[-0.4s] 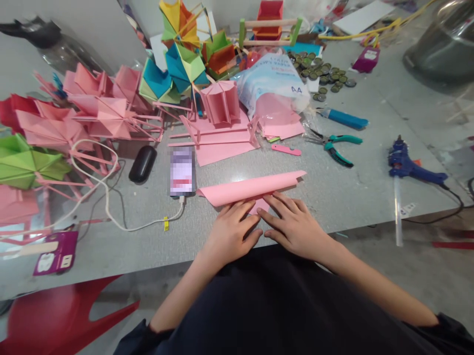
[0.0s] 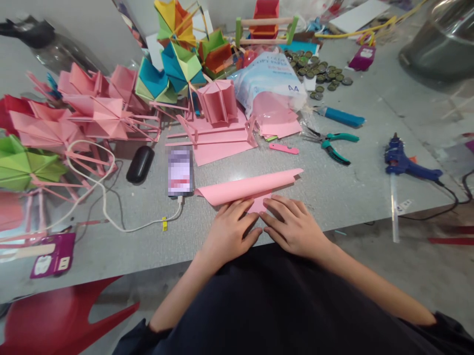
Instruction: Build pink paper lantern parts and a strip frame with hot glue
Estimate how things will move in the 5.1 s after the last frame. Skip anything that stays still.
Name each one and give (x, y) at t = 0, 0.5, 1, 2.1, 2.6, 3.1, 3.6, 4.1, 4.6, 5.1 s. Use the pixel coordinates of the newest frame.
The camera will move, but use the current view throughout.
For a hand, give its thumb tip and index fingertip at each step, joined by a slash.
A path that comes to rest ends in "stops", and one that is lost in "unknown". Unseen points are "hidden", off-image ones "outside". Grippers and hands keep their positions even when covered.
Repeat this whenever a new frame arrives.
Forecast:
pink rolled paper sheet: (250, 187) (250, 189) (249, 186) (248, 184) (247, 183) (246, 182) (247, 181) (248, 184) (248, 181) (246, 178)
left hand: (261, 228)/(260, 217) (259, 225)/(258, 213) (259, 228)/(258, 212) (256, 221)/(256, 206) (256, 217)/(254, 206) (257, 219)/(252, 202) (258, 219)/(250, 200) (261, 226)/(256, 203) (263, 227)/(257, 200) (259, 218)/(252, 194)
right hand: (266, 227)/(259, 214) (263, 227)/(259, 214) (256, 233)/(255, 206) (254, 229)/(255, 202) (253, 225)/(255, 203) (253, 224)/(257, 198) (250, 233)/(248, 201) (250, 238)/(246, 197) (251, 235)/(250, 196) (248, 230)/(247, 188)

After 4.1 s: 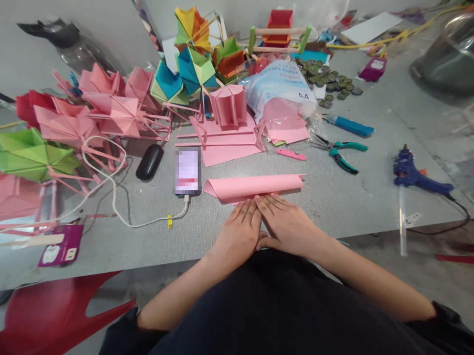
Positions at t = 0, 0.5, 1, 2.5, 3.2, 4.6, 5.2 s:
pink rolled paper sheet: (254, 186) (254, 184) (252, 181) (250, 162) (257, 182) (266, 201) (267, 200)
left hand: (265, 229)/(261, 206) (267, 230)/(263, 203) (263, 222)/(258, 197) (244, 192)/(249, 184) (258, 217)/(260, 202) (275, 248)/(262, 220) (285, 270)/(263, 213)
right hand: (254, 241)/(252, 199) (255, 238)/(256, 198) (252, 232)/(253, 191) (257, 181)/(255, 182) (265, 193)/(264, 198) (264, 239)/(263, 215) (265, 238)/(266, 213)

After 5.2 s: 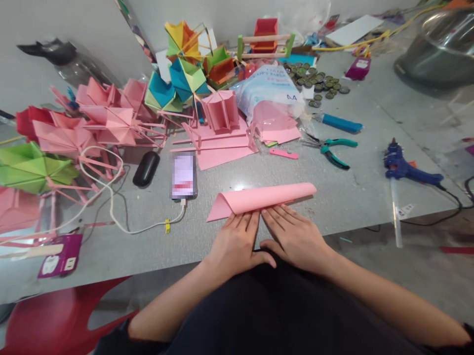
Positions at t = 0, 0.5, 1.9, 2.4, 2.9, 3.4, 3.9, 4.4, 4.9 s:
pink rolled paper sheet: (261, 200) (260, 198) (259, 183) (259, 174) (258, 167) (254, 163) (263, 200) (263, 200) (262, 191)
left hand: (281, 268)/(259, 213) (279, 253)/(259, 210) (279, 230)/(252, 186) (275, 219)/(251, 188) (267, 206)/(249, 174) (264, 194)/(249, 169) (270, 245)/(259, 211) (279, 255)/(258, 204) (285, 241)/(258, 199)
right hand: (262, 238)/(262, 213) (257, 234)/(259, 209) (261, 218)/(260, 193) (262, 206)/(257, 188) (262, 189)/(258, 176) (260, 167)/(260, 171) (270, 205)/(273, 211) (272, 227)/(267, 208) (265, 226)/(264, 195)

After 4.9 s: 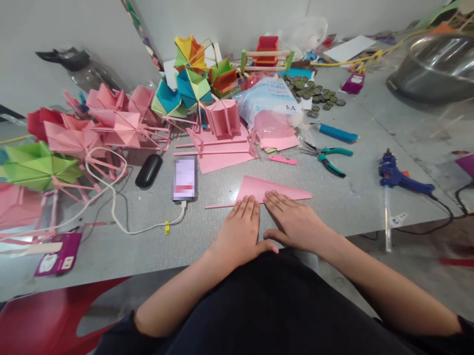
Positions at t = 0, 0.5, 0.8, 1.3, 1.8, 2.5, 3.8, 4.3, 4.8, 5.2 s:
pink rolled paper sheet: (261, 195) (260, 191) (259, 188) (260, 185) (259, 184) (258, 189) (237, 184) (236, 189) (231, 186) (228, 183)
blue hot glue gun: (396, 177) (396, 177) (396, 177) (396, 177) (396, 177) (396, 177) (396, 177) (400, 173) (340, 169) (255, 160)
left hand: (282, 245)/(257, 203) (279, 235)/(257, 189) (277, 226)/(257, 189) (274, 225)/(256, 182) (272, 213)/(256, 177) (256, 198)/(260, 199) (250, 189)/(241, 190) (245, 195)/(238, 195) (241, 192)/(230, 194) (240, 188)/(228, 193)
right hand: (263, 230)/(263, 200) (271, 222)/(264, 198) (266, 218)/(261, 190) (270, 203)/(268, 186) (266, 182)/(266, 186) (268, 188)/(265, 189) (385, 189)/(391, 178) (404, 177)/(408, 171) (329, 182)/(331, 181) (262, 175)/(261, 175)

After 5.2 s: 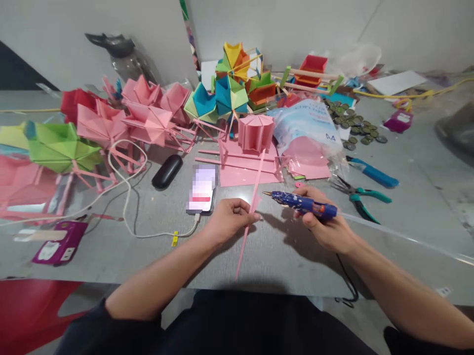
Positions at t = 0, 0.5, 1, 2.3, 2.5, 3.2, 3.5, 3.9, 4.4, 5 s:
pink rolled paper sheet: (253, 207) (254, 209) (254, 208) (260, 225) (262, 232) (267, 257) (271, 256) (271, 253) (266, 244) (265, 242)
blue hot glue gun: (305, 204) (295, 211) (295, 211) (430, 242) (437, 234) (437, 238) stops
left hand: (267, 218)/(250, 217) (270, 219)/(253, 218) (270, 218)/(253, 219) (260, 233)/(254, 235) (262, 238)/(257, 243) (262, 258)/(256, 263) (265, 257)/(259, 263) (266, 251)/(259, 264) (265, 241)/(256, 255) (263, 241)/(256, 252)
right hand: (304, 218)/(292, 208) (292, 222)/(291, 225) (290, 220)/(297, 229) (413, 244)/(417, 232) (423, 238)/(433, 226) (280, 258)/(274, 256) (283, 258)/(275, 258) (286, 254)/(275, 255) (285, 246)/(274, 244) (279, 245)/(271, 242)

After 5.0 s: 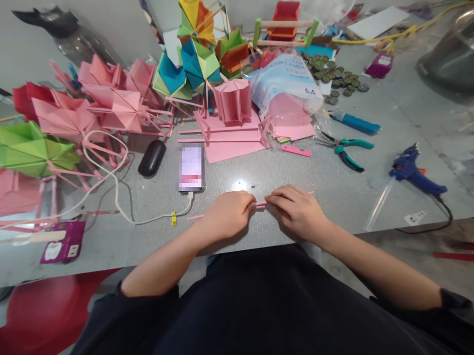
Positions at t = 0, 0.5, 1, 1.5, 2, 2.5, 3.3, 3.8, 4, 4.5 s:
left hand: (255, 204)/(251, 215) (258, 208)/(249, 220) (250, 209)/(251, 212) (252, 206)/(251, 214) (254, 205)/(251, 215) (253, 215)/(257, 205) (254, 222)/(259, 209) (255, 225)/(260, 210) (257, 226)/(260, 211) (273, 237)/(261, 210)
right hand: (270, 205)/(263, 204) (275, 206)/(267, 209) (278, 206)/(270, 209) (282, 204)/(273, 208) (278, 202)/(275, 209) (281, 214)/(270, 208) (284, 220)/(270, 211) (280, 215)/(270, 207) (269, 225)/(265, 202) (264, 243)/(266, 209)

